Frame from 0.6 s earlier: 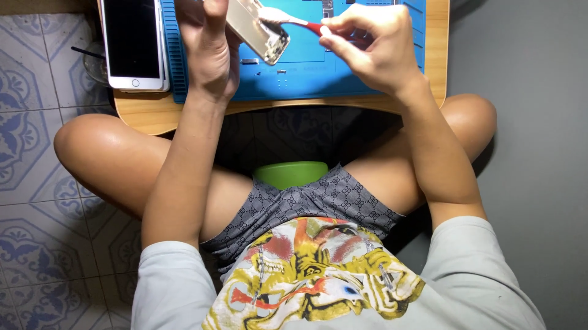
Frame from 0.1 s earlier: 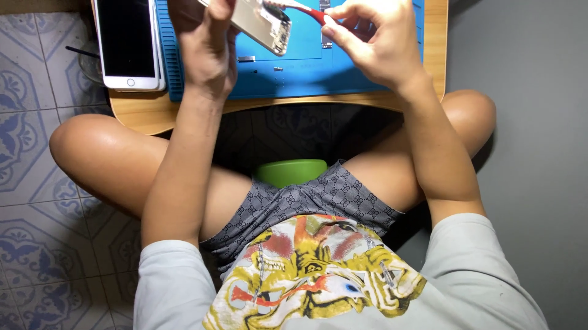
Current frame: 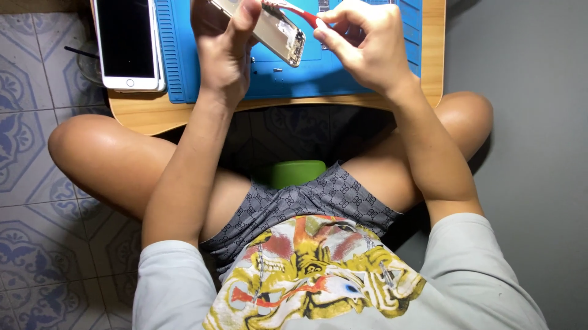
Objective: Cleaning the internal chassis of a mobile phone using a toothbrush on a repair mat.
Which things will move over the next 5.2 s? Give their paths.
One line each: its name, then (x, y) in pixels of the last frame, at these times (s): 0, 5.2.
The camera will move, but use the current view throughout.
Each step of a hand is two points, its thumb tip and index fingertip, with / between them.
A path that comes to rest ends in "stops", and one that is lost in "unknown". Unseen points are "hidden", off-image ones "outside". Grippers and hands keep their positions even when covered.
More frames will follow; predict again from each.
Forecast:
gold metal phone chassis: (261, 26) (262, 48)
left hand: (253, 7)/outside outside/(288, 18)

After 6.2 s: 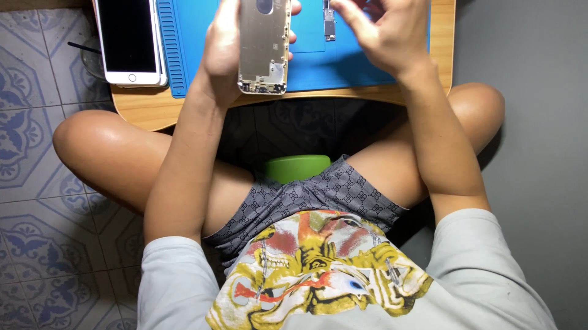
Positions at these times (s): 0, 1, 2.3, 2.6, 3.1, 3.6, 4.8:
gold metal phone chassis: (264, 40) (277, 39) (267, 35) (263, 34) (264, 28) (256, 27) (253, 13)
red and white toothbrush: (348, 10) (315, 12) outside outside outside (322, 13) (318, 14)
left hand: outside/(296, 6) outside/(304, 6) outside outside outside outside outside

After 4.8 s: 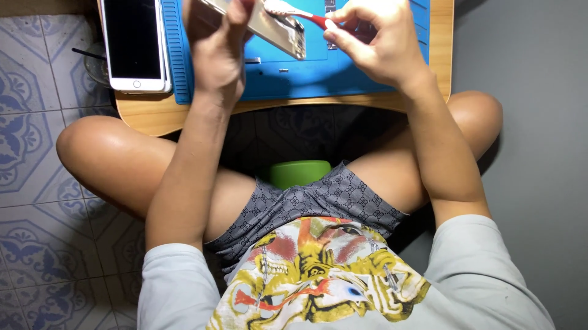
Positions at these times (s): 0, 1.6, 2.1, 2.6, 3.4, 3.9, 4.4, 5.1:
gold metal phone chassis: (259, 20) hidden hidden (238, 14) (239, 14) (240, 14) (236, 33) (247, 40)
red and white toothbrush: (322, 22) (323, 37) (329, 21) (333, 20) (333, 35) (337, 14) (326, 44) (321, 50)
right hand: (324, 30)/(333, 26) (324, 46)/(333, 41) (333, 33)/(337, 26) (337, 35)/(344, 26) (335, 46)/(341, 36) (336, 29)/(342, 24) (325, 53)/(336, 41) (320, 57)/(332, 47)

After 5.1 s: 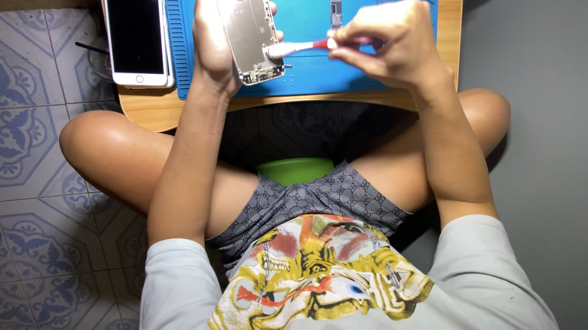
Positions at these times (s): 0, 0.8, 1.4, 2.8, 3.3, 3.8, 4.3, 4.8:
gold metal phone chassis: (250, 33) (260, 42) (263, 44) (278, 52) (278, 54) (269, 49) (277, 51) (277, 53)
red and white toothbrush: (325, 44) (334, 13) (338, 8) (333, 6) (340, 6) (338, 7) (335, 7) (333, 8)
left hand: outside/(263, 4) outside/(284, 14) outside/(292, 10) outside/(309, 16) outside/(310, 16) outside/(300, 11) outside/(310, 16) outside/(308, 10)
right hand: (324, 50)/(336, 41) (333, 29)/(346, 20) (342, 14)/(351, 11) (335, 14)/(344, 8) (340, 12)/(348, 8) unknown

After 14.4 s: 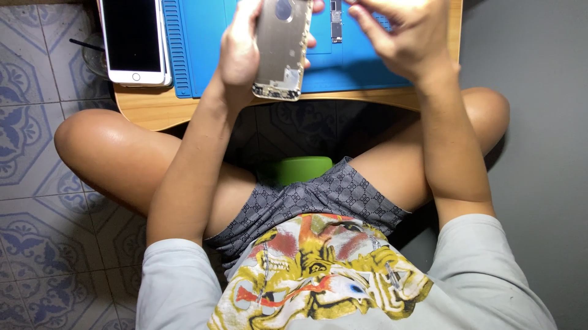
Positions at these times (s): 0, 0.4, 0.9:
left hand: outside/(315, 4) outside (262, 0)/(315, 6)

